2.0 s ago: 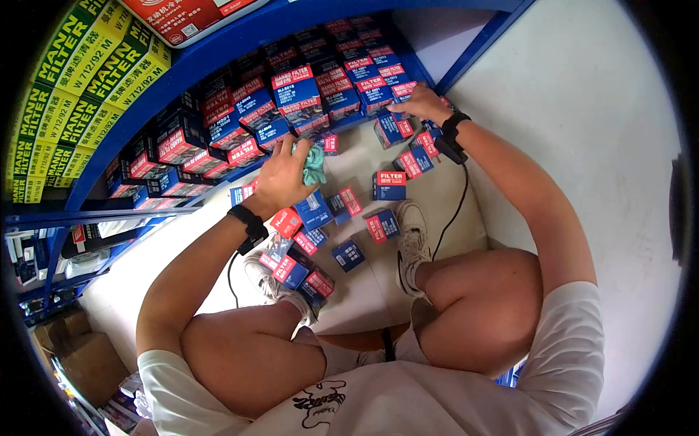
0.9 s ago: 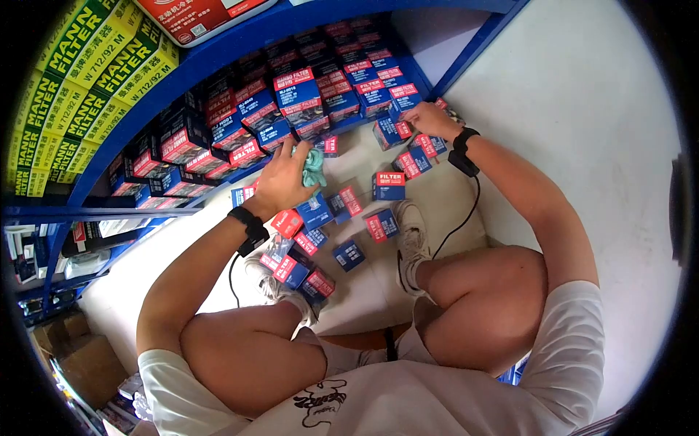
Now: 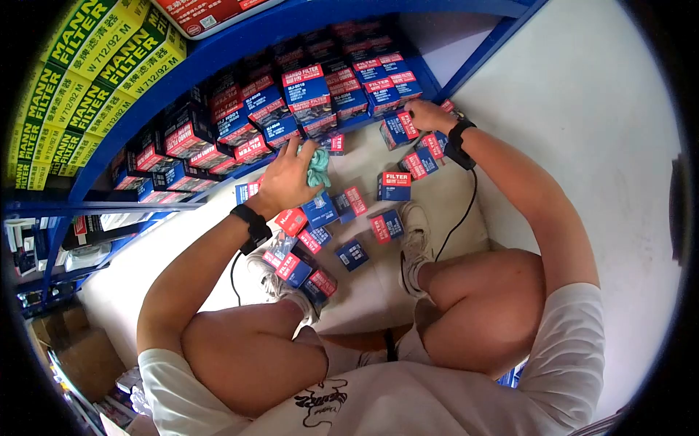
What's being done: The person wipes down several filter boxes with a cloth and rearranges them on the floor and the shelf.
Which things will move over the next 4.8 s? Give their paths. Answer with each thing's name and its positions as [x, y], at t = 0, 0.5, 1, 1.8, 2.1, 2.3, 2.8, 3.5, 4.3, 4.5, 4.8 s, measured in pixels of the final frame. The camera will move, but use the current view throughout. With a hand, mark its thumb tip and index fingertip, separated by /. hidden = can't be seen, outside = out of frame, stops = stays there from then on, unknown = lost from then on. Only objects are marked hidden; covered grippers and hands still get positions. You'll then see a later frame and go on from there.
teal cleaning cloth: [318, 168] [290, 164] [271, 178] [273, 177] [243, 183] [231, 188] [225, 182] [227, 190] [225, 205] stops
blue and red filter box with picture: [332, 144] [332, 144] [321, 149] [340, 161] [335, 162] [332, 171] stops
large blue filter box: [319, 209] [319, 209] [319, 209] [319, 209] [319, 209] [317, 202] [324, 176] [359, 162] [368, 156] stops
left hand: [317, 181]/[314, 142] [291, 179]/[284, 139] [273, 191]/[262, 152] [275, 192]/[265, 154] [247, 194]/[234, 160] [236, 199]/[221, 167] [233, 194]/[213, 163] [230, 199]/[215, 169] [226, 215]/[211, 187] stops
right hand: [413, 114]/[405, 104] [378, 157]/[365, 150] [355, 155]/[330, 145] [364, 156]/[352, 138] [355, 159]/[349, 147] [323, 199]/[305, 168] [336, 197]/[300, 160] [341, 175]/[315, 154] [261, 209]/[246, 186] [258, 206]/[246, 182] [260, 212]/[246, 190]

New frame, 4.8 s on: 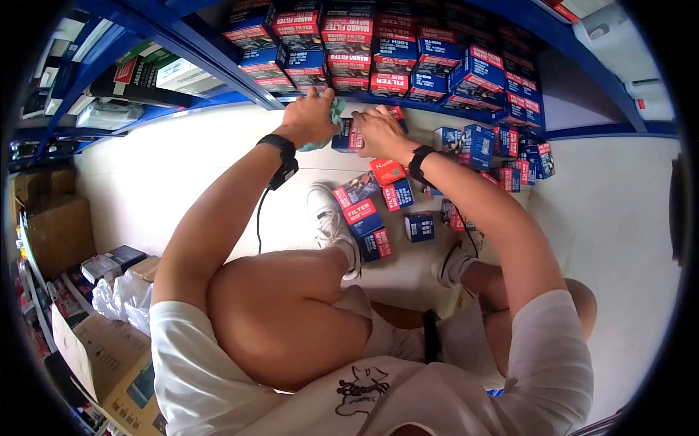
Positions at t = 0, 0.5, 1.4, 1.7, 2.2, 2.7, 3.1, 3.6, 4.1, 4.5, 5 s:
teal cleaning cloth: [335, 113] [360, 118] [421, 124] [419, 131] [426, 133] [457, 129] [488, 142] [508, 131] [508, 128] [512, 127] [515, 131]
blue and red filter box with white label: [348, 135] [406, 142] [485, 154] [483, 158] [476, 148] [493, 149] [504, 136] [511, 124] [514, 127] [515, 124] [521, 124]
left hand: [335, 125]/[328, 91] [357, 127]/[356, 93] [414, 135]/[420, 102] [411, 140]/[420, 108] [417, 145]/[428, 110] [444, 146]/[463, 103] [472, 158]/[494, 118] [494, 145]/[511, 101] [496, 141]/[510, 98] [504, 140]/[514, 97] [506, 143]/[518, 100]
right hand: [362, 145]/[358, 116] [422, 160]/[411, 115] [506, 159]/[481, 143] [497, 183]/[479, 136] [479, 165]/[486, 121] [511, 169]/[504, 132] [517, 163]/[516, 116] [506, 156]/[521, 97] [510, 159]/[521, 101] [512, 154]/[522, 100] [519, 156]/[529, 98]

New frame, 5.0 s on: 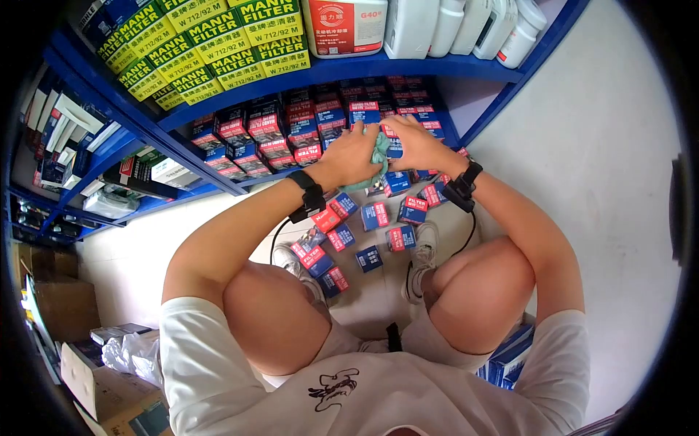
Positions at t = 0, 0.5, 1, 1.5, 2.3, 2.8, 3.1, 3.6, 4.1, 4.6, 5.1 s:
teal cleaning cloth: [380, 149] [367, 147] [384, 147] [380, 141] [365, 144] [363, 145] [359, 147] [367, 139] [366, 148] [366, 147] [361, 145]
left hand: [377, 161]/[373, 127] [365, 161]/[357, 129] [376, 164]/[379, 128] [375, 156]/[374, 122] [362, 156]/[358, 122] [356, 161]/[356, 126] [358, 160]/[355, 126] [361, 155]/[362, 120] [362, 159]/[363, 125] [359, 160]/[364, 124] [356, 161]/[357, 128]
right hand: [392, 165]/[381, 122] [390, 153]/[392, 107] [391, 159]/[381, 115] [387, 157]/[383, 113] [383, 169]/[374, 122] [389, 153]/[388, 109] [392, 153]/[394, 114] [387, 169]/[376, 125] [384, 169]/[373, 122] [384, 170]/[374, 123] [391, 154]/[394, 112]

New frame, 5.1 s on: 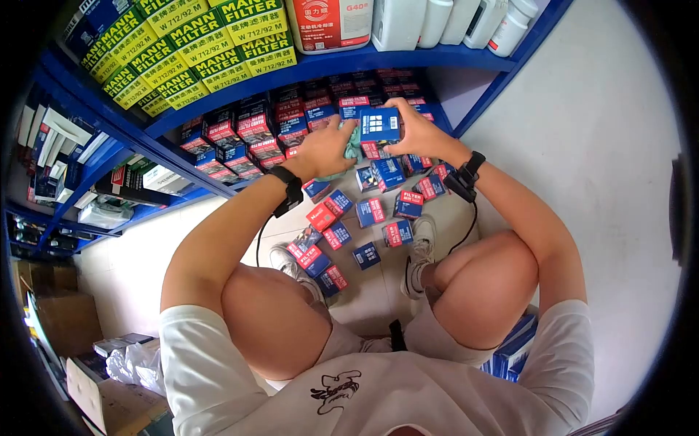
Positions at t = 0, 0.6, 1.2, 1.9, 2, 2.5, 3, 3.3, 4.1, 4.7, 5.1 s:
teal cleaning cloth: [353, 141] [362, 133] [353, 127] [368, 136] [360, 128] [355, 136] [356, 129] [369, 143] [349, 134] [360, 136] [364, 152]
blue and red filter box with white label: [379, 130] [379, 140] [375, 139] [384, 132] [381, 136] [383, 125] [377, 145] [386, 143] [377, 127] [384, 139] [384, 147]
left hand: [348, 157]/[348, 124] [355, 148]/[358, 113] [346, 142]/[345, 108] [366, 151]/[365, 115] [358, 141]/[351, 108] [353, 150]/[349, 115] [353, 144]/[346, 111] [366, 156]/[362, 121] [349, 144]/[339, 112] [359, 152]/[354, 116] [360, 165]/[365, 129]
right hand: [384, 149]/[384, 107] [380, 162]/[373, 114] [382, 159]/[373, 113] [380, 155]/[372, 108] [378, 162]/[368, 112] [385, 144]/[387, 101] [382, 164]/[369, 116] [390, 166]/[373, 118] [386, 148]/[387, 100] [382, 159]/[380, 111] [383, 168]/[378, 123]

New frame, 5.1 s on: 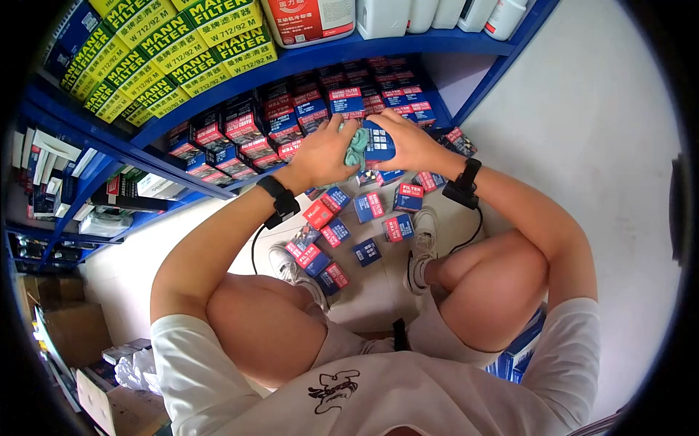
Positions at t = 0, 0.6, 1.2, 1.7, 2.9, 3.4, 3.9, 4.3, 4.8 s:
teal cleaning cloth: [356, 148] [337, 145] [335, 146] [334, 162] [342, 166] [341, 169] [341, 169] [340, 170] [334, 165]
blue and red filter box with white label: [377, 142] [377, 145] [382, 132] [376, 132] [382, 131] [384, 121] [383, 113] [379, 106] [375, 101]
left hand: [353, 162]/[356, 124] [336, 158]/[334, 125] [333, 158]/[327, 127] [331, 172]/[328, 141] [339, 175]/[337, 148] [336, 179]/[337, 148] [336, 179]/[338, 147] [335, 180]/[334, 153] [327, 176]/[328, 146]
right hand: [377, 165]/[369, 117] [385, 160]/[379, 124] [388, 150]/[392, 116] [378, 146]/[383, 118] [393, 144]/[389, 111] [388, 127]/[396, 101] [378, 130]/[376, 124] [382, 129]/[374, 115] [372, 160]/[378, 138]

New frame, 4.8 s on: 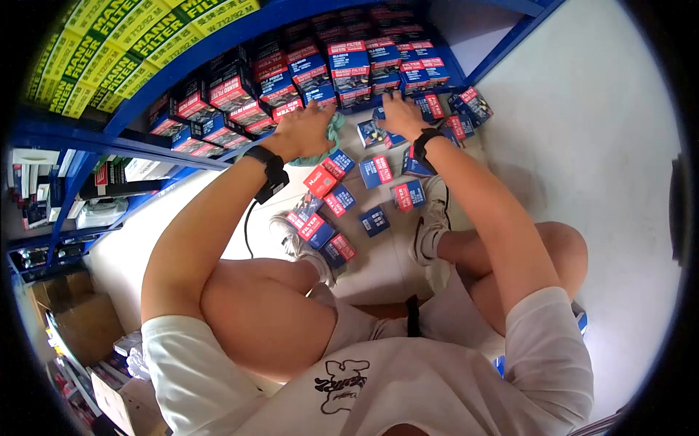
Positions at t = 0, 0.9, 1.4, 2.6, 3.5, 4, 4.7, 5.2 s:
teal cleaning cloth: [335, 129] [323, 130] [313, 130] [310, 132] [332, 131] [356, 127] [351, 125] [349, 125]
small blue and red filter box: [339, 165] [339, 165] [339, 165] [365, 163] [380, 147] [390, 111] [380, 106] [378, 115]
left hand: [328, 141]/[328, 107] [319, 142]/[317, 107] [308, 141]/[304, 109] [305, 142]/[301, 109] [324, 144]/[324, 105] [351, 139]/[352, 96] [348, 136]/[345, 95] [346, 136]/[344, 93]
right hand: [379, 120]/[385, 97] [405, 123]/[413, 105] [354, 146]/[349, 137] [371, 172]/[361, 145] [389, 158]/[380, 128] [397, 132]/[384, 86] [388, 123]/[374, 78] [385, 136]/[368, 89]

